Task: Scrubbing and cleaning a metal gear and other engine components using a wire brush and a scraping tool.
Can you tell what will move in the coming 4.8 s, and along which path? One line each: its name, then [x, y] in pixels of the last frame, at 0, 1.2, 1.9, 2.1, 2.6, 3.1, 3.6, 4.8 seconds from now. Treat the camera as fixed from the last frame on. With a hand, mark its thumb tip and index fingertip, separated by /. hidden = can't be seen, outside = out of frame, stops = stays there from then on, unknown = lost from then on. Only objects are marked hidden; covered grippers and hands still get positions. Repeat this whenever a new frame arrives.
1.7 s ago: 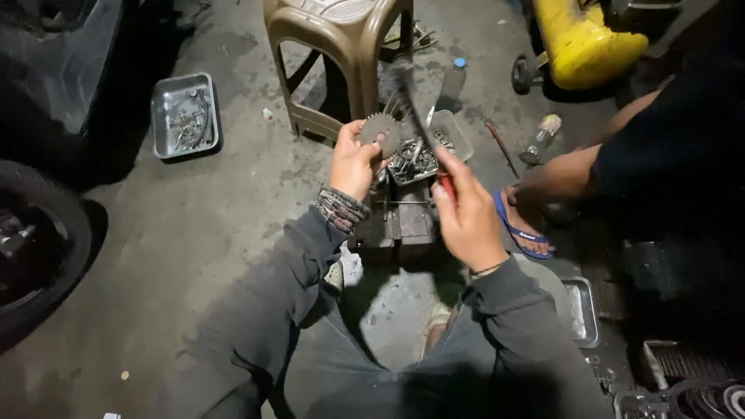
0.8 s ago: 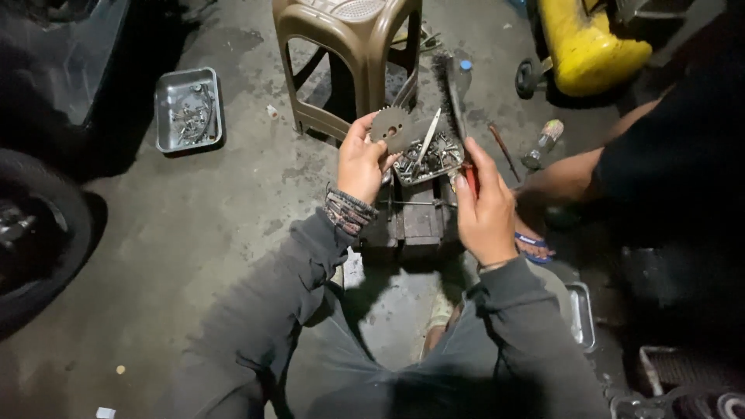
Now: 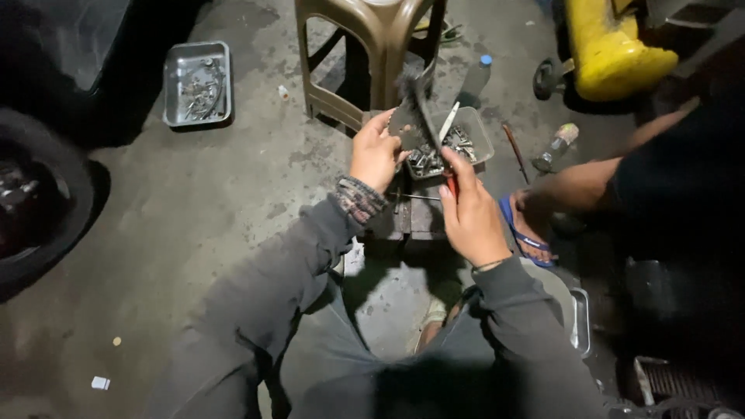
wire brush with red handle: [432, 135] [479, 133] [463, 131] [446, 122] [449, 127] [458, 128] [461, 120] [456, 128]
left hand: [396, 143]/[395, 111] [386, 132]/[384, 99] [390, 136]/[389, 109] stops
right hand: [449, 193]/[447, 153] [480, 168]/[487, 142] [470, 179]/[472, 156] [459, 169]/[460, 147] [460, 174]/[461, 153] [461, 172]/[466, 149] [456, 170]/[465, 145] [456, 178]/[466, 154]

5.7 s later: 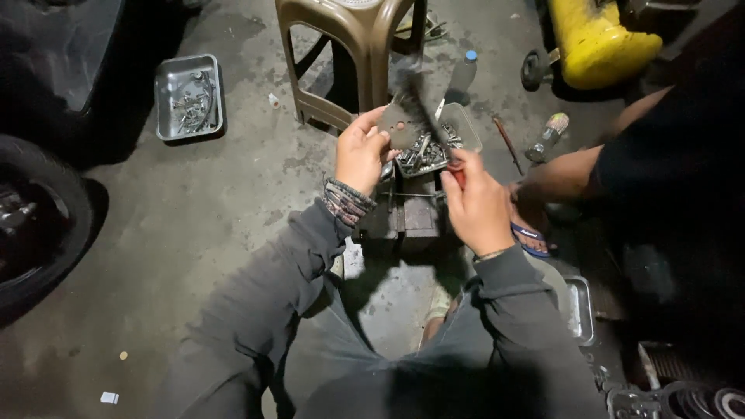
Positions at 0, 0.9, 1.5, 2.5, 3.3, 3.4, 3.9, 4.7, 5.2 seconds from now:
toothed metal gear: [400, 126] [397, 125] [397, 123] [393, 117] [399, 124] [399, 124] [398, 120] [391, 118] [388, 116]
wire brush with red handle: [434, 132] [429, 135] [447, 127] [459, 123] [493, 121] [485, 121] [466, 119] [472, 122] [448, 127]
left hand: [383, 137]/[384, 109] [380, 133]/[381, 109] [377, 133]/[380, 107] [375, 128]/[377, 100] [380, 133]/[384, 109] [380, 134]/[385, 109] [378, 130]/[380, 106] [373, 128]/[372, 101] [371, 125]/[372, 98]
right hand: [445, 179]/[454, 153] [443, 180]/[450, 162] [457, 174]/[467, 153] [464, 173]/[473, 153] [474, 172]/[481, 153] [470, 173]/[479, 153] [460, 170]/[469, 150] [460, 173]/[470, 151] [451, 174]/[461, 157]

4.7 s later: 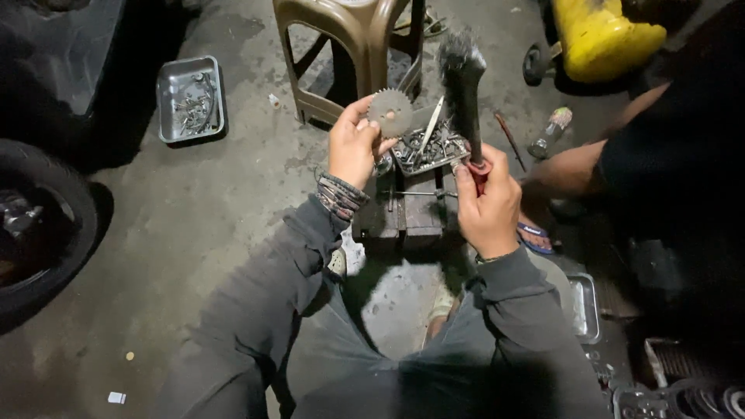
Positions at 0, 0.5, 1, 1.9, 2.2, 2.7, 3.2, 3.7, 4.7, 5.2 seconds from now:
toothed metal gear: [390, 114] [386, 112] [392, 115] [401, 127] [400, 122] [393, 115] [390, 118] stops
wire brush with red handle: [470, 116] [447, 122] [423, 133] [422, 137] [443, 126] [453, 119] [454, 121] [446, 126] [445, 127] [427, 130]
left hand: [371, 125]/[371, 97] [370, 122]/[370, 95] [376, 124]/[377, 99] [382, 136]/[382, 114] [380, 133]/[382, 107] [375, 130]/[375, 103] stops
right hand: [459, 169]/[469, 146] [450, 170]/[460, 153] [441, 181]/[449, 167] [435, 183]/[444, 164] [446, 171]/[455, 150] [453, 168]/[461, 152] [453, 174]/[461, 151] [454, 176]/[464, 156] [459, 158]/[435, 164] [445, 161]/[426, 170]

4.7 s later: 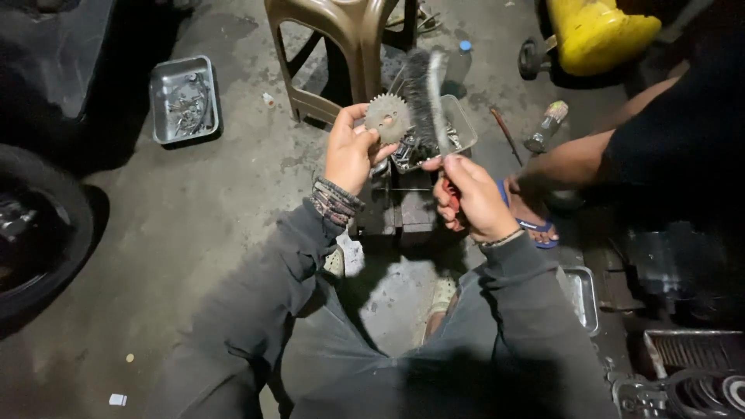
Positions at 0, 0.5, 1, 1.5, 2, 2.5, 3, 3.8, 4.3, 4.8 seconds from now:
toothed metal gear: [388, 119] [383, 121] [385, 120] [393, 119] [388, 121] [389, 128] [392, 126] [391, 130] stops
wire brush with red handle: [439, 126] [421, 129] [420, 130] [446, 120] [452, 118] [423, 127] [439, 124] [414, 140] stops
left hand: [371, 132]/[367, 107] [371, 133]/[367, 108] [377, 129]/[373, 104] [377, 131]/[375, 105] [373, 132]/[372, 105] [377, 133]/[380, 110] [375, 131]/[378, 110] [374, 129]/[378, 115] stops
right hand: [453, 156]/[430, 163] [439, 160]/[421, 169] [440, 167]/[425, 170] [451, 163]/[437, 163] [459, 153]/[447, 157] [437, 165]/[428, 167] [450, 164]/[438, 165] [427, 175]/[436, 169] [431, 174]/[438, 170] [433, 178]/[440, 167]

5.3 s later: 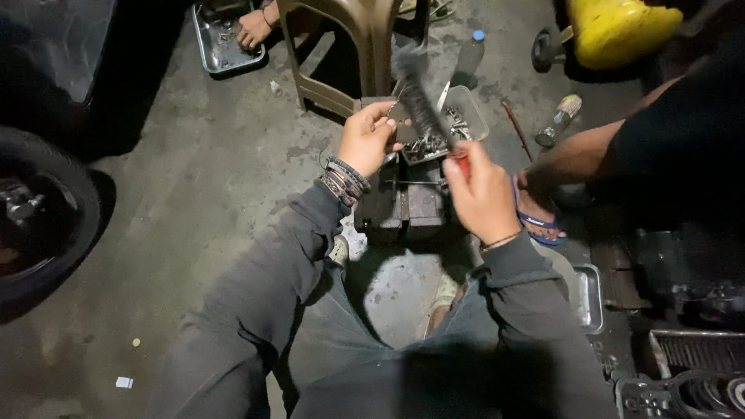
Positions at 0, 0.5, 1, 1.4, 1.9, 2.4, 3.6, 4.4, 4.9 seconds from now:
toothed metal gear: [405, 123] [409, 122] [397, 114] [401, 109] [415, 125] [401, 117] [383, 115] [375, 103] [368, 101]
wire brush with red handle: [438, 122] [452, 116] [427, 118] [448, 110] [459, 110] [431, 114] [414, 119] [407, 124] [403, 130]
left hand: [391, 122]/[398, 105] [390, 120]/[398, 103] [379, 115]/[386, 98] [382, 113]/[387, 95] [395, 131]/[397, 109] [383, 122]/[387, 103] [383, 122]/[390, 113] [371, 114]/[376, 101] [362, 111]/[367, 100]
right hand: [450, 163]/[456, 149] [457, 155]/[469, 144] [440, 164]/[448, 149] [455, 158]/[460, 142] [457, 151]/[466, 145] [434, 160]/[446, 149] [429, 177]/[420, 131] [428, 185]/[416, 139] [428, 187]/[415, 144]

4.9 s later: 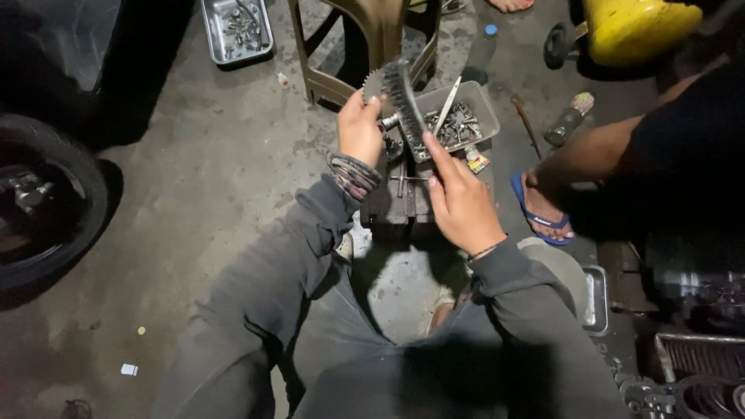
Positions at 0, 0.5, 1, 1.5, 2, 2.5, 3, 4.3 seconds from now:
toothed metal gear: [380, 91] [376, 89] [383, 95] [390, 103] [397, 112] [400, 111] [397, 103] [387, 103]
wire brush with red handle: [416, 122] [414, 121] [419, 119] [423, 115] [423, 112] [428, 111] [430, 113] [419, 118]
left hand: [373, 101]/[379, 89] [373, 99]/[377, 85] [378, 105]/[380, 91] [389, 111]/[395, 97] [391, 121]/[398, 106] [396, 123]/[397, 106] [391, 114]/[393, 95] [385, 109]/[388, 92]

